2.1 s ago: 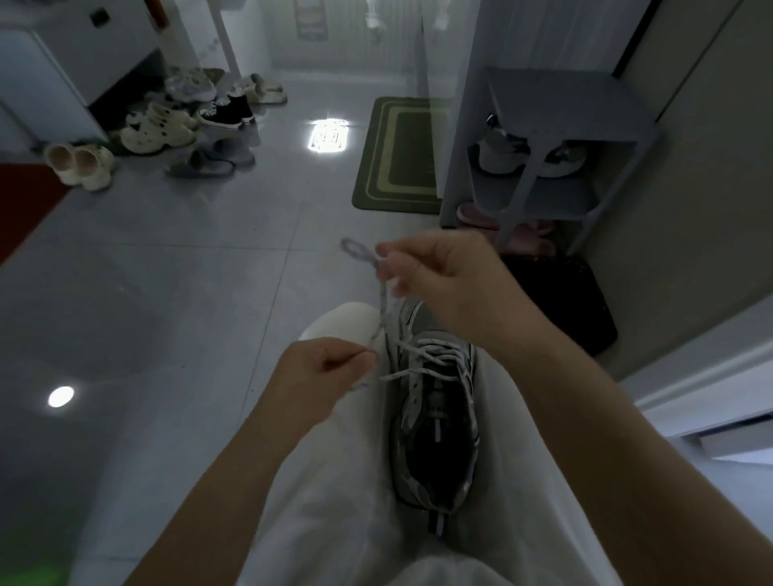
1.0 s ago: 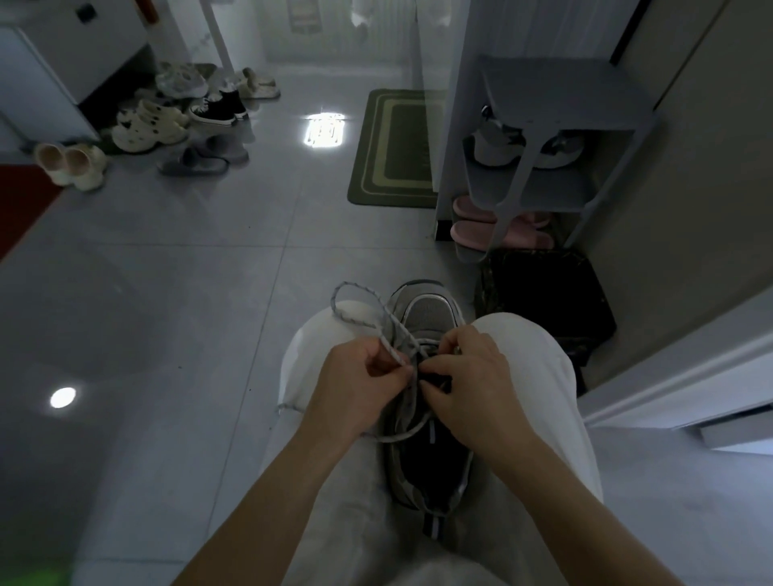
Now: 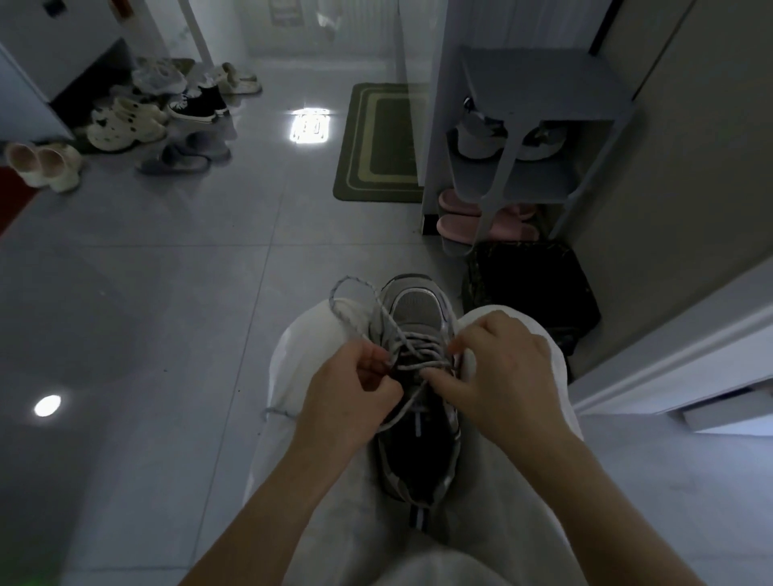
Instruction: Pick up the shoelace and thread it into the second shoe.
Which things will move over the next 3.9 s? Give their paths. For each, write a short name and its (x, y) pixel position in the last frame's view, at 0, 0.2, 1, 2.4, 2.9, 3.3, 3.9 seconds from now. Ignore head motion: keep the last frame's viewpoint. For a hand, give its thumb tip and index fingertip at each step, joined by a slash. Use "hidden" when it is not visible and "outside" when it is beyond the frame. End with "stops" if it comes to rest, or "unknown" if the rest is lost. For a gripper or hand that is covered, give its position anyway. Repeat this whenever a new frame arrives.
grey speckled shoelace: (405, 353) (391, 339) (407, 358) (425, 364) (434, 371) (425, 367) (447, 350)
left hand: (393, 381)/(394, 360) (394, 380)/(395, 358) (383, 384)/(382, 376) (399, 383)/(394, 368) (412, 394)/(379, 412) (362, 364)/(341, 391) (464, 407)/(476, 432)
right hand: (429, 375)/(450, 365) (403, 379)/(414, 373) (434, 367)/(437, 374) (485, 396)/(503, 400) (559, 377)/(571, 403) (546, 352)/(565, 393) (547, 314)/(510, 310)

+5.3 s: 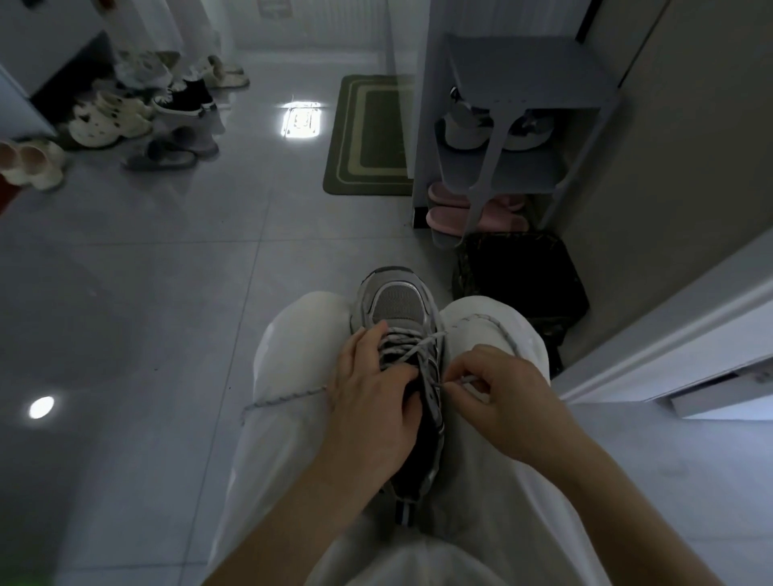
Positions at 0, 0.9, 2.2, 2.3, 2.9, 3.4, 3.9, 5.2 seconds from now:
grey speckled shoelace: (423, 344) (419, 342) (398, 358) (398, 355) (405, 357) (407, 356) (409, 355) (389, 343)
left hand: (418, 386)/(421, 372) (420, 387)/(429, 368) (288, 361)/(293, 346) (355, 353)/(365, 341) (352, 367)/(348, 383) (382, 384)/(383, 367) (387, 377)/(386, 388) (304, 336)/(316, 342)
right hand: (445, 385)/(444, 387) (432, 374)/(428, 375) (420, 409)/(431, 361) (418, 408)/(430, 364) (434, 394)/(457, 409) (438, 359)/(441, 361) (413, 398)/(429, 358) (405, 334)/(420, 358)

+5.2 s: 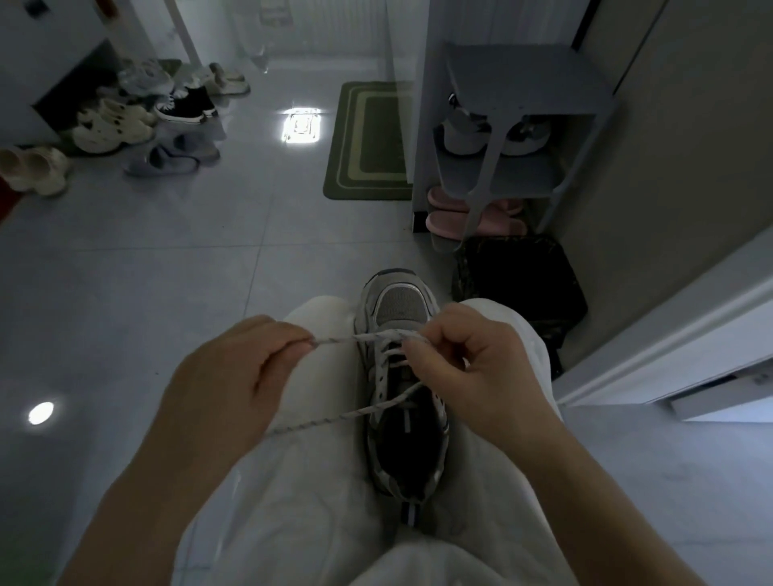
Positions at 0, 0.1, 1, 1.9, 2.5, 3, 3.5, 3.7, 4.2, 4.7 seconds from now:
grey speckled shoelace: (389, 344) (383, 344) (356, 340) (374, 350) (376, 346) (393, 367) (391, 357) (374, 351) (406, 363) (396, 368)
left hand: (306, 338)/(317, 344) (282, 347)/(294, 347) (333, 370)/(350, 386) (364, 365)/(369, 360) (381, 363)/(378, 365) (380, 381)/(372, 380) (378, 381)/(375, 382) (372, 380)/(376, 381) (377, 381)/(372, 386) (376, 383)/(367, 379)
right hand: (405, 336)/(419, 359) (398, 340)/(415, 365) (355, 289)/(348, 266) (399, 390)/(397, 383) (388, 381)/(380, 380) (447, 369)/(439, 367) (411, 378)/(409, 370) (385, 387)/(392, 385) (499, 368)/(506, 357) (423, 379)/(421, 383)

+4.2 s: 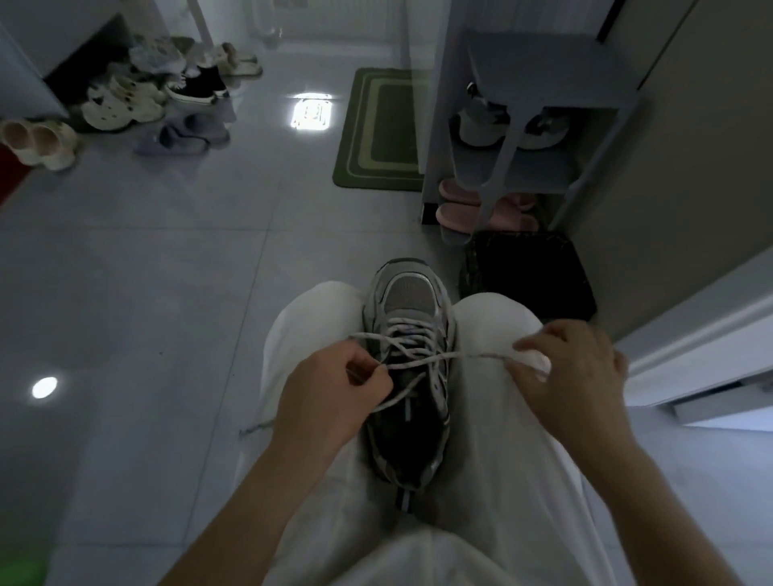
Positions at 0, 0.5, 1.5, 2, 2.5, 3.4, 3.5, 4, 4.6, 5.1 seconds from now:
grey speckled shoelace: (414, 353) (405, 357) (431, 360) (439, 352) (436, 359) (425, 357) (425, 355) (425, 354) (422, 352) (413, 373)
left hand: (385, 370)/(380, 375) (384, 372)/(375, 368) (416, 361)/(404, 366) (470, 415)/(482, 419) (420, 423)/(437, 440) (433, 398)/(436, 424) (421, 399)/(430, 416) (429, 394)/(441, 389) (426, 388)/(428, 397) (252, 360)/(251, 369)
right hand: (509, 363)/(515, 353) (433, 370)/(430, 373) (571, 331)/(549, 354) (543, 331)/(513, 320) (529, 338)/(525, 324) (453, 411)/(447, 406) (458, 400)/(461, 399) (465, 394)/(457, 391) (443, 391)/(437, 383) (441, 406)/(472, 361)

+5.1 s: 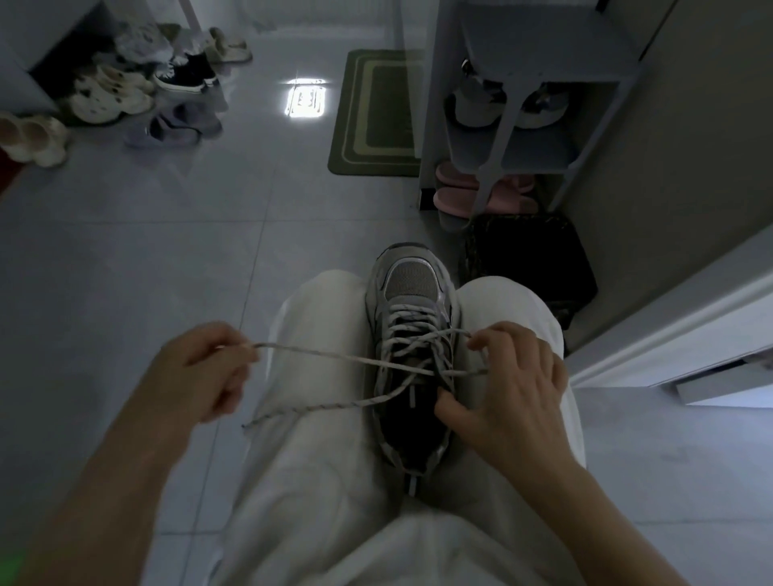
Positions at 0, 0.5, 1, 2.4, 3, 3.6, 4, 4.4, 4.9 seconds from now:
grey speckled shoelace: (411, 360) (422, 343) (407, 363) (391, 337) (375, 341) (387, 345) stops
left hand: (248, 351)/(247, 360) (416, 389)/(412, 372) (296, 384)/(295, 387) (290, 390)/(298, 395) (352, 370)/(365, 368) (373, 375)/(378, 376) (378, 369)/(382, 378) (382, 363)/(383, 364) (391, 373)/(387, 377)
right hand: (440, 392)/(470, 346) (430, 392)/(466, 344) (427, 394)/(437, 356) (425, 298)/(433, 314) (365, 301)/(360, 276) (402, 388)/(396, 372) (394, 373)/(387, 377) stops

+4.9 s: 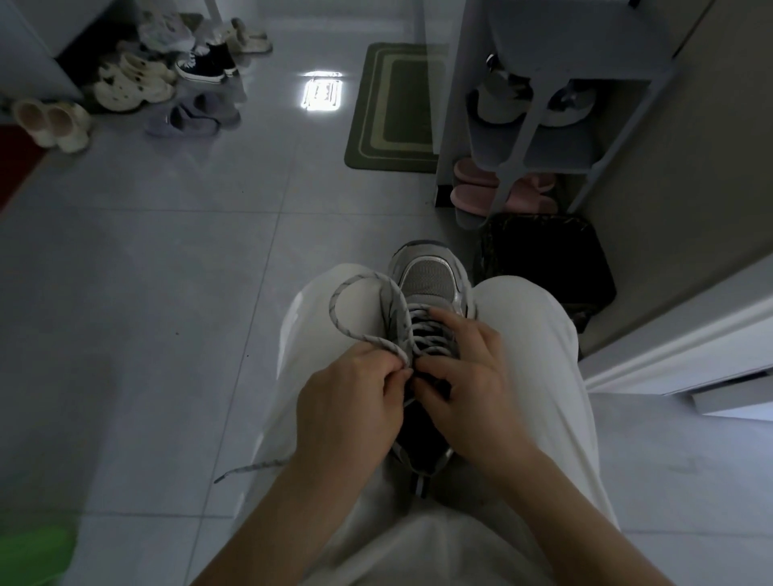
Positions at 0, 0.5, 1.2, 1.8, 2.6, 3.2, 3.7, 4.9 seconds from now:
grey speckled shoelace: (407, 336) (415, 342) (408, 337) (430, 353) (424, 358) (425, 354) (426, 349) (425, 347)
left hand: (408, 368)/(405, 373) (409, 387)/(397, 364) (413, 380)/(393, 375) (397, 378)/(395, 327) (403, 363)/(400, 370) (405, 347)/(405, 349) (400, 325)/(401, 329) (404, 301)/(407, 290)
right hand: (411, 372)/(405, 372) (440, 368)/(431, 363) (413, 376)/(416, 367) (541, 375)/(542, 378) (439, 373)/(451, 373) (440, 353)/(445, 352) (454, 325)/(454, 332) (446, 305)/(445, 303)

